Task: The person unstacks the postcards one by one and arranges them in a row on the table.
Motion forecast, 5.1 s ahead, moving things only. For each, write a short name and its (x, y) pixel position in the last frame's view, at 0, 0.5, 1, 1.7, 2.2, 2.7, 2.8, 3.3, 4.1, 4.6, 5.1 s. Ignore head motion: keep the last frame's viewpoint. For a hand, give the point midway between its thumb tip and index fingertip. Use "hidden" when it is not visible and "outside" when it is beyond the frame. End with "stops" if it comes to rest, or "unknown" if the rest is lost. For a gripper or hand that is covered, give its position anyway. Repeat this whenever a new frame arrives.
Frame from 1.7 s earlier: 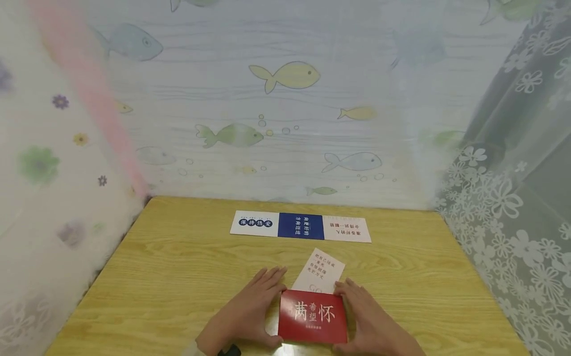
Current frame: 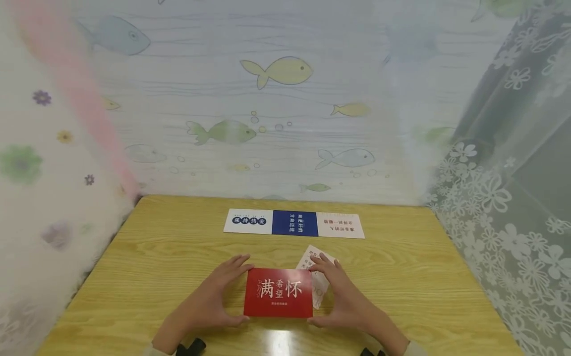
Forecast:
red postcard with white Chinese characters: (278, 293) (252, 272) (230, 253) (215, 226) (207, 219) (204, 216) (205, 215) (204, 214) (204, 213) (204, 214) (206, 209)
left hand: (250, 291) (225, 273) (205, 256) (192, 227) (184, 221) (180, 219) (180, 218) stops
right hand: (305, 296) (276, 271) (253, 249) (235, 225) (225, 218) (221, 218) (221, 217) (221, 217) (221, 218) (223, 218) (230, 208)

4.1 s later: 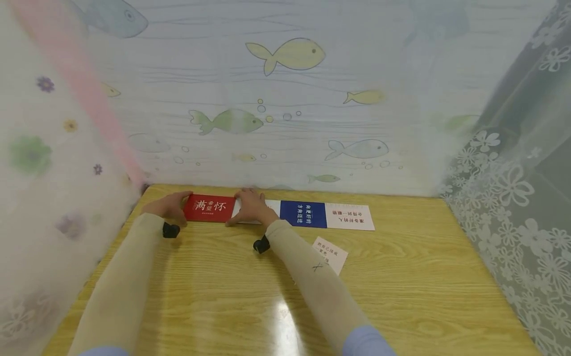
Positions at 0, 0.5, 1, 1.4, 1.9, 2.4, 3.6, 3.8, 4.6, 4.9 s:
pale pink GOOD LUCK postcard: (323, 262) (323, 262) (323, 262) (323, 262) (319, 262) (319, 274) (315, 282) (315, 281) (316, 264) (319, 259)
left hand: (186, 209) (187, 208) (188, 206) (216, 236) (279, 283) (304, 294) (287, 281) (287, 280) (290, 261) (292, 255)
right hand: (227, 210) (228, 209) (236, 200) (290, 242) (327, 263) (332, 269) (337, 281) (339, 282) (337, 266) (338, 261)

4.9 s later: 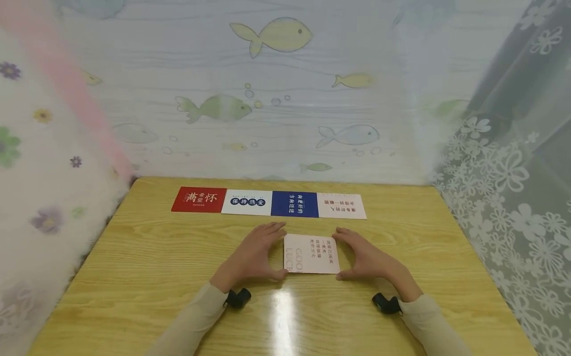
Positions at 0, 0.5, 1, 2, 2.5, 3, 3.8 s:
pale pink GOOD LUCK postcard: (311, 254) (315, 249) (330, 247) (362, 230) (376, 215) (379, 210) (385, 209)
left hand: (285, 252) (287, 249) (302, 246) (337, 227) (352, 215) (357, 210) (362, 207)
right hand: (332, 255) (337, 252) (352, 250) (380, 231) (393, 218) (396, 212) (402, 211)

